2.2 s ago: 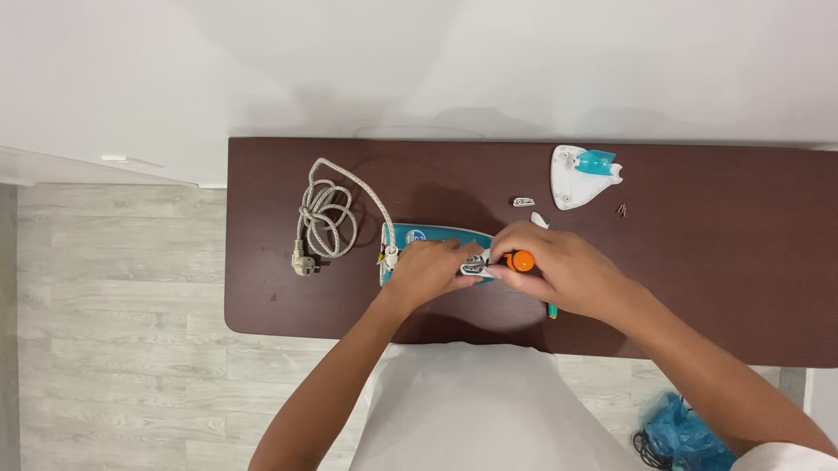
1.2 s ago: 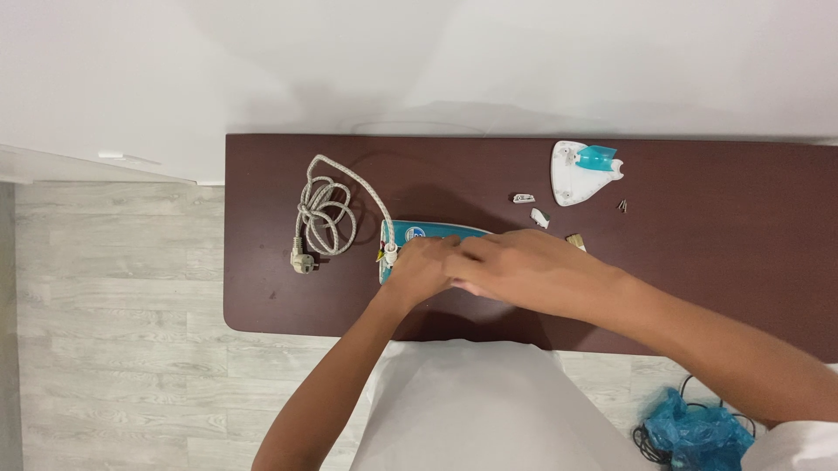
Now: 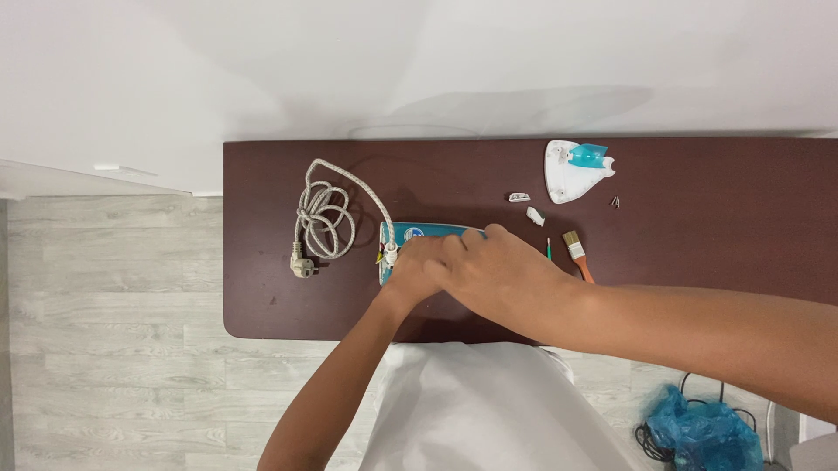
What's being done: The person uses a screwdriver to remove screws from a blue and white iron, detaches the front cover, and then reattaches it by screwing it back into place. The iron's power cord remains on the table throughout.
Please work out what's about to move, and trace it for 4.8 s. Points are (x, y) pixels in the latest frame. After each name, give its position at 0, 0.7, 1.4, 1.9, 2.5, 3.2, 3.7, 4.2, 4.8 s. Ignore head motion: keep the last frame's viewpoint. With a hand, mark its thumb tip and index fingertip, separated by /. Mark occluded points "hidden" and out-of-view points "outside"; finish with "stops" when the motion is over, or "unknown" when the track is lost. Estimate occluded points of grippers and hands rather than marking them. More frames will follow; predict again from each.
left hand: (455, 261)/(448, 262) (456, 262)/(446, 264) (455, 258)/(440, 264) (457, 260)/(445, 261) (471, 267)/(453, 261) (471, 266)/(452, 258) (475, 271)/(453, 258) (466, 273)/(454, 257) (463, 262)/(452, 258)
right hand: (472, 268)/(460, 271) (476, 266)/(487, 271) (467, 273)/(481, 275) (487, 258)/(489, 275) (492, 257)/(499, 271) (477, 277)/(483, 270) (486, 262)/(474, 257) (485, 260)/(479, 260) (480, 266)/(483, 277)

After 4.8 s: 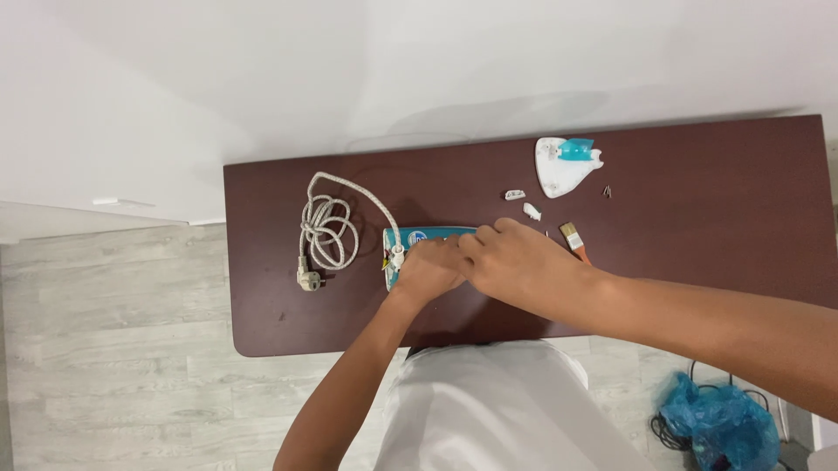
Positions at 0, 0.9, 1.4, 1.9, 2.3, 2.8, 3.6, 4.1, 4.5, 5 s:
orange and black screwdriver: hidden hidden (571, 251) (566, 256) (574, 242) (625, 249) (545, 199) (546, 209) (502, 238) (495, 236)
small grey and white iron button: (532, 211) (532, 211) (532, 211) (532, 211) (532, 211) (532, 211) (535, 210) (526, 217) (487, 244) (483, 243)
left hand: (466, 262)/(455, 259) (462, 265)/(455, 258) (482, 269)/(467, 246) (488, 271)/(487, 242) (495, 269)/(492, 240) (465, 273)/(467, 245) (464, 259)/(467, 230) (470, 259)/(468, 225) (473, 261)/(475, 228) (470, 253)/(475, 238)
right hand: (485, 259)/(489, 269) (499, 264)/(495, 281) (590, 261)/(585, 255) (576, 281)/(572, 268) (581, 253)/(577, 247) (630, 263)/(639, 254) (539, 221)/(548, 206) (532, 230)/(542, 212) (491, 258)/(492, 240) (486, 251)/(484, 238)

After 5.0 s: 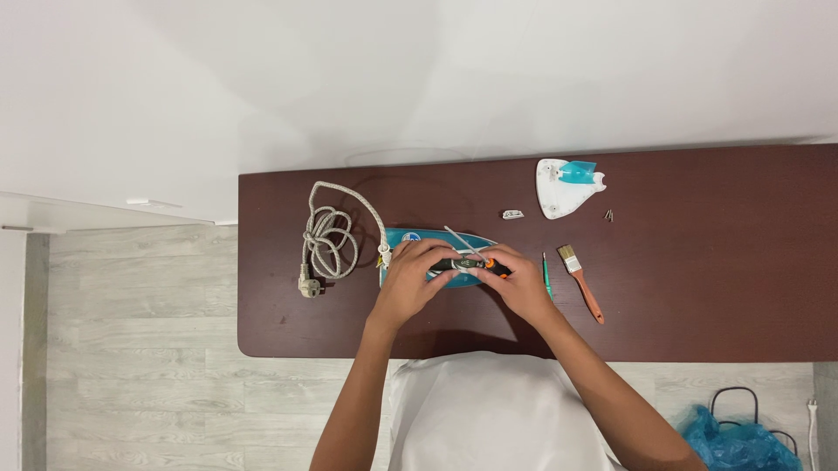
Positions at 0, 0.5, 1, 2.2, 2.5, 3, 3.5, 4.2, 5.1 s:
orange and black screwdriver: (482, 258) (479, 261) (479, 260) (482, 252) (470, 265) (465, 268) (541, 215) (509, 207) (472, 242)
small grey and white iron button: (512, 215) (512, 215) (512, 215) (512, 215) (512, 215) (512, 215) (512, 215) (502, 217) (463, 252)
left hand: (455, 274)/(461, 259) (458, 275)/(461, 262) (456, 272)/(459, 262) (462, 274)/(460, 267) (461, 273)/(460, 266) (458, 273)/(458, 264) (463, 275)/(461, 236) (466, 278)/(460, 234) (455, 255)/(462, 242)
right hand: (473, 272)/(472, 259) (470, 274)/(469, 261) (476, 283)/(476, 253) (475, 278)/(473, 265) (471, 277)/(477, 267) (473, 276)/(472, 269) (524, 230)/(529, 220) (509, 228)/(514, 214) (474, 256)/(475, 243)

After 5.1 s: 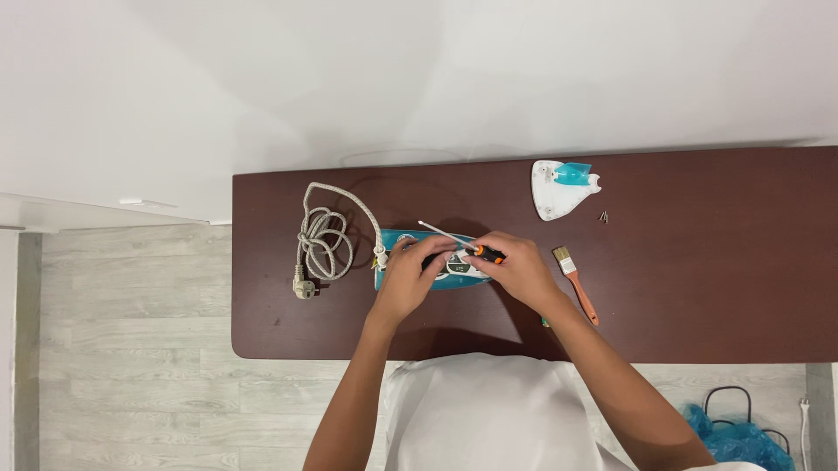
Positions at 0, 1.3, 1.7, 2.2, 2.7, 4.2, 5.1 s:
orange and black screwdriver: (467, 245) (466, 244) (470, 231) (482, 229) (573, 238) (578, 246) (583, 178)
left hand: (450, 258)/(457, 245) (453, 264)/(456, 258) (456, 262)/(454, 261) (456, 271)/(459, 256) (462, 288)/(462, 256) (457, 279)/(455, 252) (458, 280)/(456, 253)
right hand: (470, 259)/(471, 246) (463, 264)/(467, 262) (462, 260)/(466, 251) (475, 245)/(474, 248) (558, 249)/(557, 247) (560, 252)/(556, 256) (584, 190)/(588, 160)

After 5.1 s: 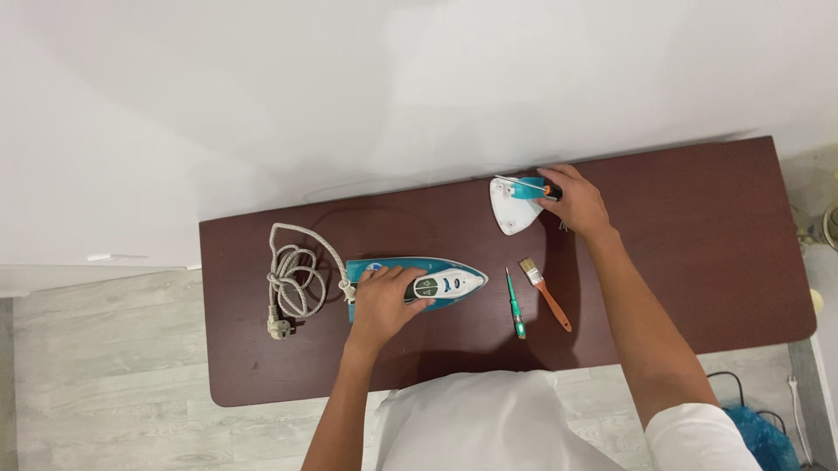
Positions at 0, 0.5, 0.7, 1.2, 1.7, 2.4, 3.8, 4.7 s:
orange and black screwdriver: (537, 188) (534, 197) (534, 230) (502, 273) (491, 278) (490, 281) (493, 279) (517, 284)
translucent blue front cover: (528, 188) (526, 190) (522, 222) (493, 280) (484, 281) (483, 282) (485, 282) (477, 281)
left hand: (427, 301)/(423, 274) (429, 301)/(422, 273) (428, 300)/(422, 273) (438, 277)/(437, 261) (466, 271)/(471, 262) (467, 279)/(474, 270) stops
right hand: (540, 200)/(540, 171) (534, 206)/(535, 180) (532, 243)/(531, 210) (500, 298)/(495, 264) (493, 300)/(485, 268) (488, 299)/(482, 269) (491, 301)/(489, 269) (537, 297)/(536, 288)

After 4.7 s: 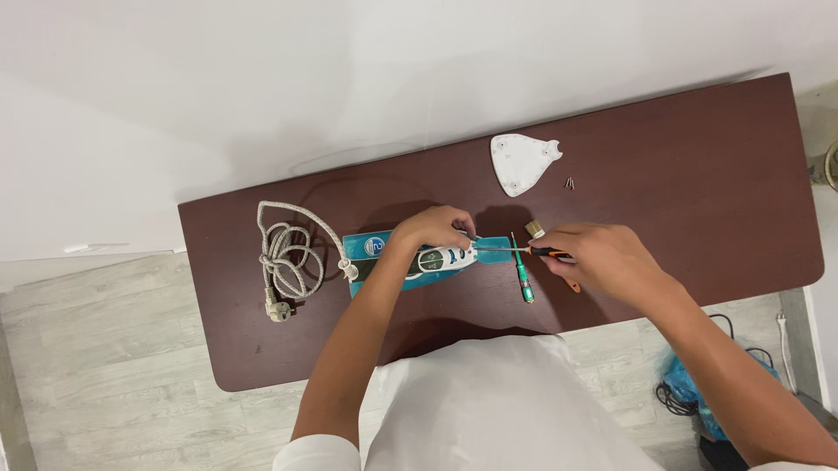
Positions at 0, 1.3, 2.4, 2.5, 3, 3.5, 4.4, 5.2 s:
orange and black screwdriver: (528, 250) (485, 254) (487, 248) stops
right hand: (550, 262)/(548, 253) (499, 259)/(507, 261) (498, 263)/(498, 245) (492, 258)/(497, 249) (503, 260)/(511, 245) (503, 262)/(511, 261) (505, 259)/(512, 257) (499, 252)/(524, 251)

